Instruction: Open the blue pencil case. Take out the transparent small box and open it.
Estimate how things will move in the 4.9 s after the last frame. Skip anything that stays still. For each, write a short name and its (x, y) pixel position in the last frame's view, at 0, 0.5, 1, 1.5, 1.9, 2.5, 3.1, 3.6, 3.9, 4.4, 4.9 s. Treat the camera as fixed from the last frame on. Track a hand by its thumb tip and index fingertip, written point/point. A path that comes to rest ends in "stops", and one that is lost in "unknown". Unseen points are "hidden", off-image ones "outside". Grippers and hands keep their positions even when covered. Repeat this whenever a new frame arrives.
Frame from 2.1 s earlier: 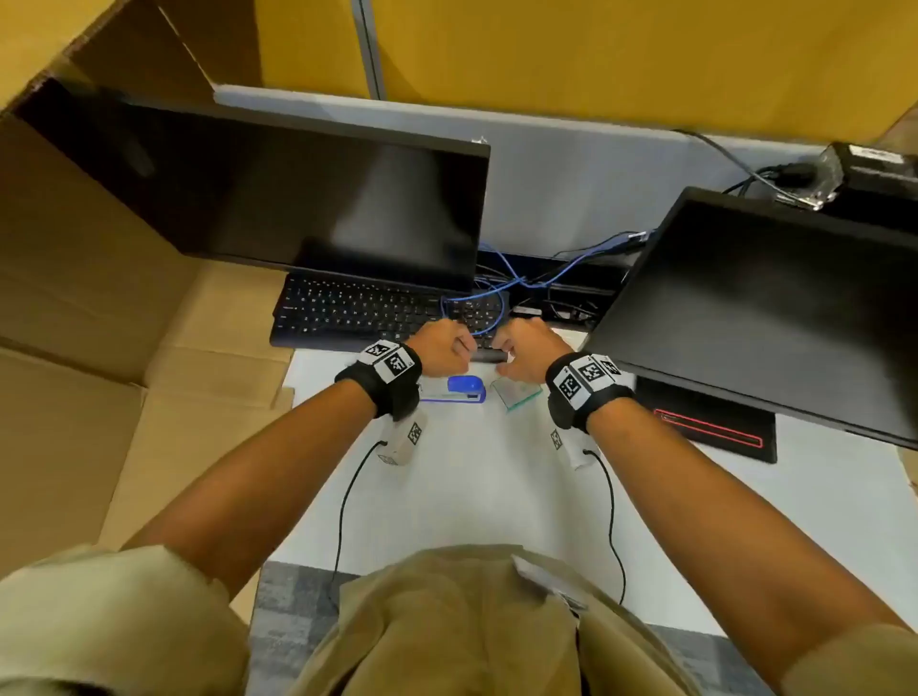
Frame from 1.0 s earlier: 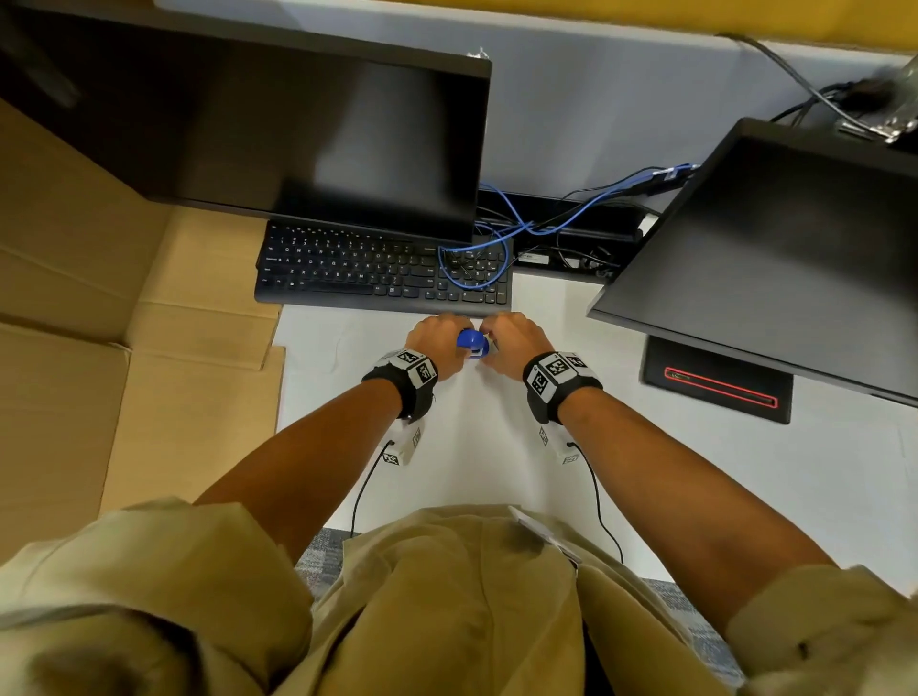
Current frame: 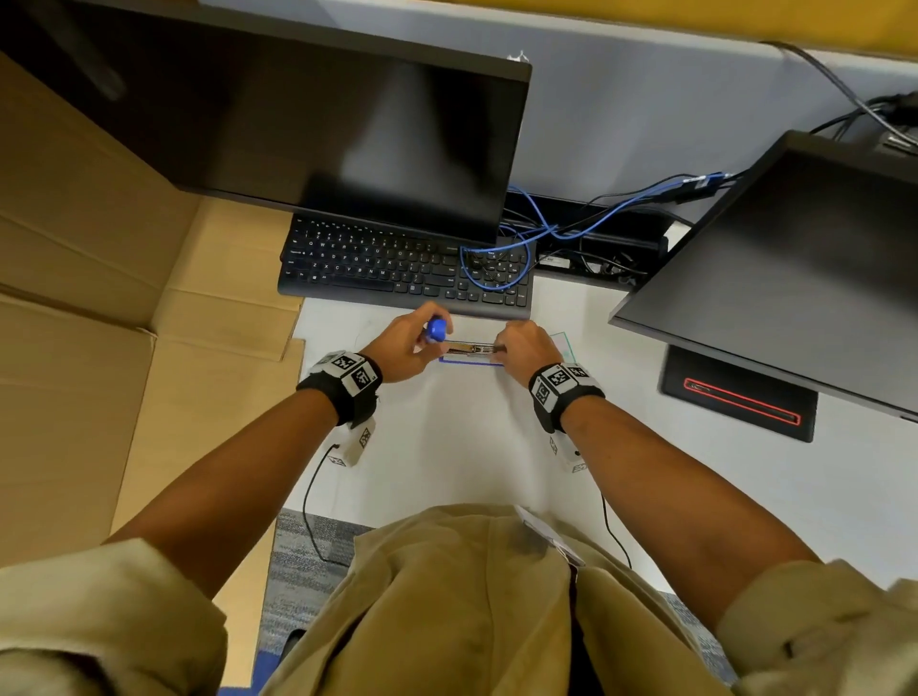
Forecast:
blue stapler: (459, 346) (445, 353) (451, 356) (448, 356) (448, 373) (460, 378) stops
small staple box: (564, 346) (564, 346) (554, 348) (546, 350) (506, 346) (491, 345) (496, 347) (485, 344) stops
left hand: (444, 347)/(449, 329) (399, 352)/(402, 342) (410, 350)/(412, 340) (481, 377)/(483, 350) (484, 366)/(475, 333) (489, 347)/(492, 338) (485, 353)/(489, 344) (486, 353)/(474, 347) stops
right hand: (494, 349)/(500, 351) (497, 354)/(503, 352) (491, 373)/(503, 351) (534, 358)/(569, 347) (515, 355)/(518, 351) (504, 353)/(491, 343) (513, 348)/(506, 353) (501, 340)/(503, 341) (496, 335)/(501, 335) (500, 346)/(502, 356) (503, 354)/(501, 361)

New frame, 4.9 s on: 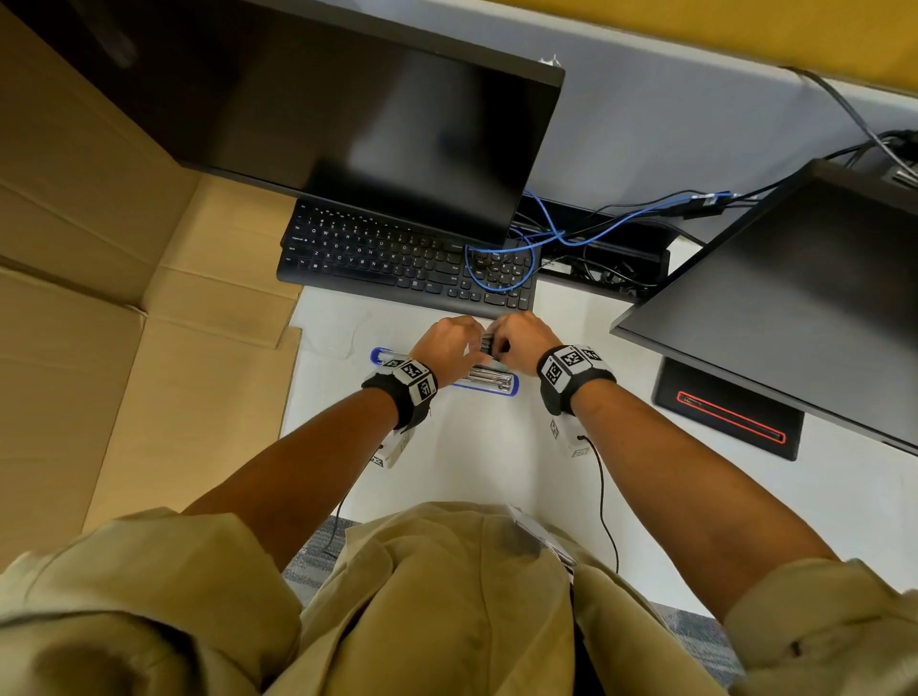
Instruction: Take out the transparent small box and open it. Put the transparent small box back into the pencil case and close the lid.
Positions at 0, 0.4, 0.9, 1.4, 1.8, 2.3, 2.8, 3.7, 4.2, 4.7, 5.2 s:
strip of staples: hidden hidden (491, 321) (493, 319) (489, 319) (486, 319) (510, 317) (515, 319) (511, 319) (507, 317) (494, 323)
left hand: (484, 353)/(476, 352) (483, 352)/(477, 349) (490, 323)/(480, 319) (495, 325)/(488, 318) (490, 325)/(484, 320) (486, 324)/(477, 320) (489, 320)/(490, 310) (503, 341)/(505, 341) (490, 359)/(488, 325) (489, 355)/(493, 327) (492, 342)/(490, 326)
right hand: (502, 357)/(500, 364) (500, 357)/(500, 360) (495, 324)/(495, 327) (492, 330)/(494, 309) (491, 334)/(487, 307) (488, 343)/(490, 320) (516, 334)/(511, 313) (517, 335)/(514, 312) (514, 336)/(512, 315) (509, 335)/(507, 314) (498, 341)/(497, 317)

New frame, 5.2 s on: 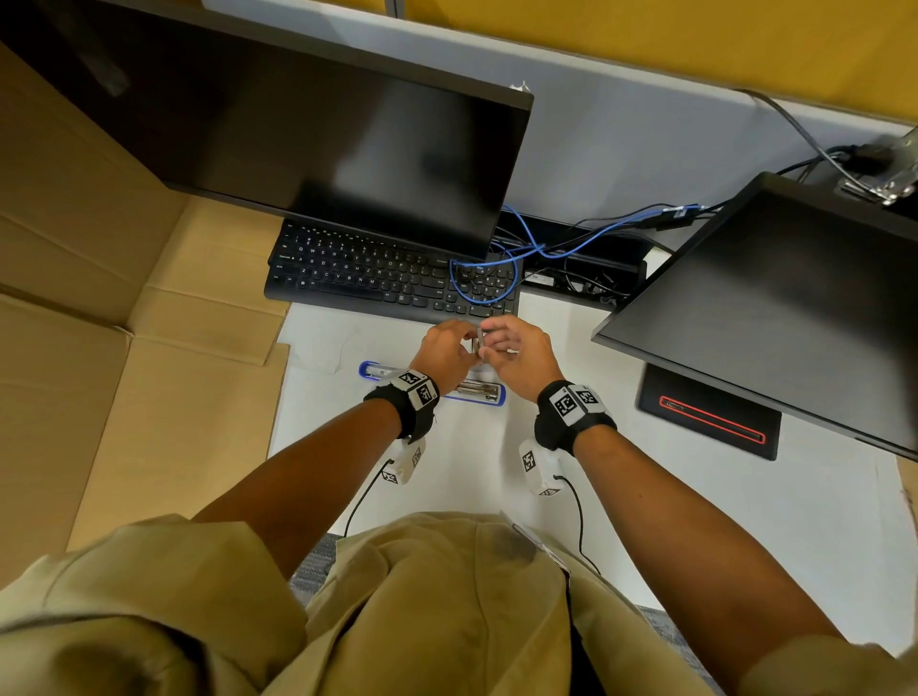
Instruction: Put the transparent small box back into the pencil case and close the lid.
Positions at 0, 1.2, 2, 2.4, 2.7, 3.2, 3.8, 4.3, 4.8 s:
blue stapler: (456, 389) (452, 387) (450, 383) (444, 383) (443, 384) (445, 383) (445, 383) (433, 386) (445, 382)
small staple box: (475, 349) (492, 349) (492, 349) (492, 349) (489, 347) (507, 343) stops
strip of staples: (479, 334) (472, 382) hidden hidden hidden hidden hidden hidden hidden
left hand: (478, 353)/(476, 338) (455, 380)/(455, 385) (459, 387)/(456, 387) (445, 407)/(458, 392) (447, 395)/(457, 383) (446, 392)/(460, 381) (442, 385)/(456, 368) (382, 384)/(382, 380) (414, 373)/(421, 342)
right hand: (483, 352)/(482, 328) (481, 390)/(475, 378) (482, 394)/(476, 377) (482, 386)/(487, 383) (503, 367)/(490, 331) (524, 364)/(509, 337) (487, 404)/(476, 390) (503, 397)/(488, 388) (502, 397)/(488, 386)

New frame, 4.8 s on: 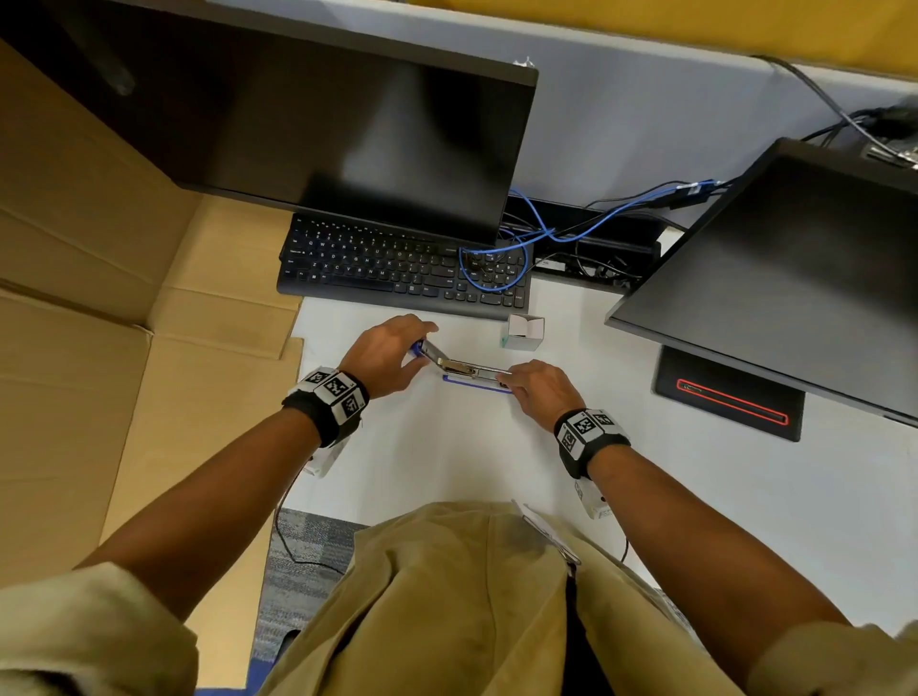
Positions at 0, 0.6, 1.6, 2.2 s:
blue stapler: (456, 367) (492, 375) (461, 345) (462, 326)
left hand: (426, 362)/(432, 332) (493, 379)/(497, 361) (453, 350)/(461, 335) (452, 331)/(463, 316)
right hand: (515, 384)/(501, 374) (519, 386)/(509, 381) (543, 346)/(539, 322) (545, 343)/(532, 332)

